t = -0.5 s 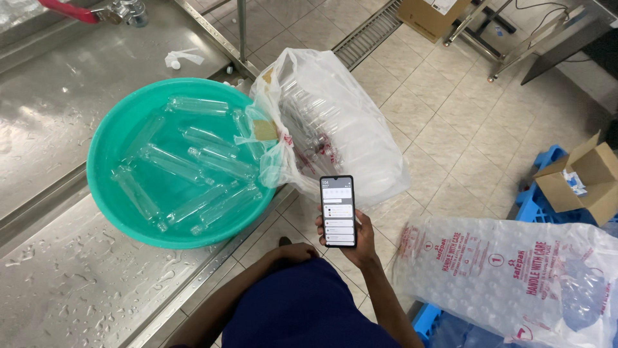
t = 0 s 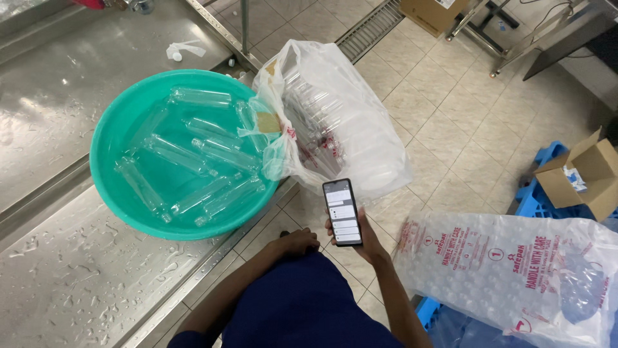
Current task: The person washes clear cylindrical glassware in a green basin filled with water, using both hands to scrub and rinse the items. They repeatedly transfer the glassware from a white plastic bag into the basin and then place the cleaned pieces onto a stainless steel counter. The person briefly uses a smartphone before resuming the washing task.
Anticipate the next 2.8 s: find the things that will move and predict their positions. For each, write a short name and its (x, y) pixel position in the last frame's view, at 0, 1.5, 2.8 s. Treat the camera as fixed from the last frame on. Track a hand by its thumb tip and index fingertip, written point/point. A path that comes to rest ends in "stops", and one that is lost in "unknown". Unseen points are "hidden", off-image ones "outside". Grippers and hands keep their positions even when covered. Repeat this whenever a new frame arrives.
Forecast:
clear cylindrical bottle: (201, 195) (201, 195) (183, 129)
left hand: (314, 254)/(321, 258) (196, 202)/(200, 184) (192, 131)/(182, 128)
right hand: (361, 210)/(329, 219) (249, 194)/(239, 183) (190, 160)/(193, 131)

